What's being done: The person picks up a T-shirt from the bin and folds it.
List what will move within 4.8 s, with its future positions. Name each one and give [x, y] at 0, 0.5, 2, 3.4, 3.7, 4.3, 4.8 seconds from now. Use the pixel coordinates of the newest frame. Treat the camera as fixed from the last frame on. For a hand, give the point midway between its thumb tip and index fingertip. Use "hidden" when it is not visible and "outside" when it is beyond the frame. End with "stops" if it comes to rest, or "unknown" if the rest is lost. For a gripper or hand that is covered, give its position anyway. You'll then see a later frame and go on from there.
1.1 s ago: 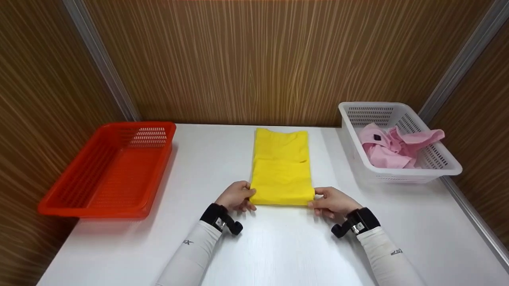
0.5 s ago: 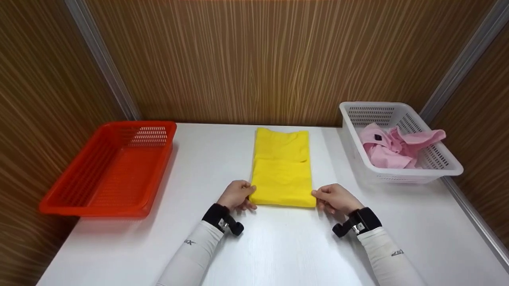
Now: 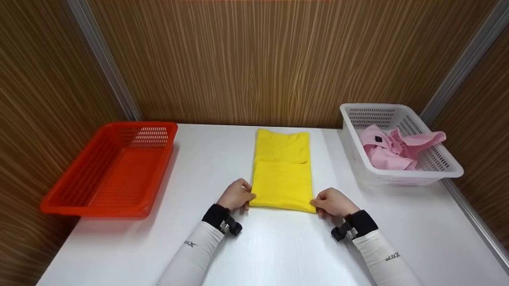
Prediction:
yellow T-shirt: [282, 171] [282, 171] [282, 171] [288, 183] stops
left hand: [258, 191] [260, 184] [267, 201] [266, 159] [266, 156] [263, 165] [264, 165]
right hand: [319, 205] [319, 187] [307, 199] [313, 159] [308, 156] [308, 165] [316, 166]

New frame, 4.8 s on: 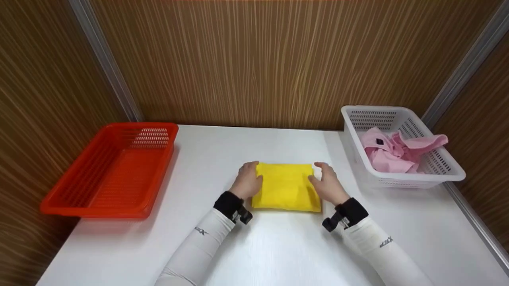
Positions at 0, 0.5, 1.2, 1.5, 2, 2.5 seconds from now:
yellow T-shirt: [286, 188] [284, 184] [284, 186] [283, 181] [282, 171] [282, 166]
left hand: [264, 167] [289, 204] [286, 209] [286, 203] [285, 190] unknown
right hand: [316, 168] [291, 203] [291, 211] [291, 204] [290, 192] [290, 186]

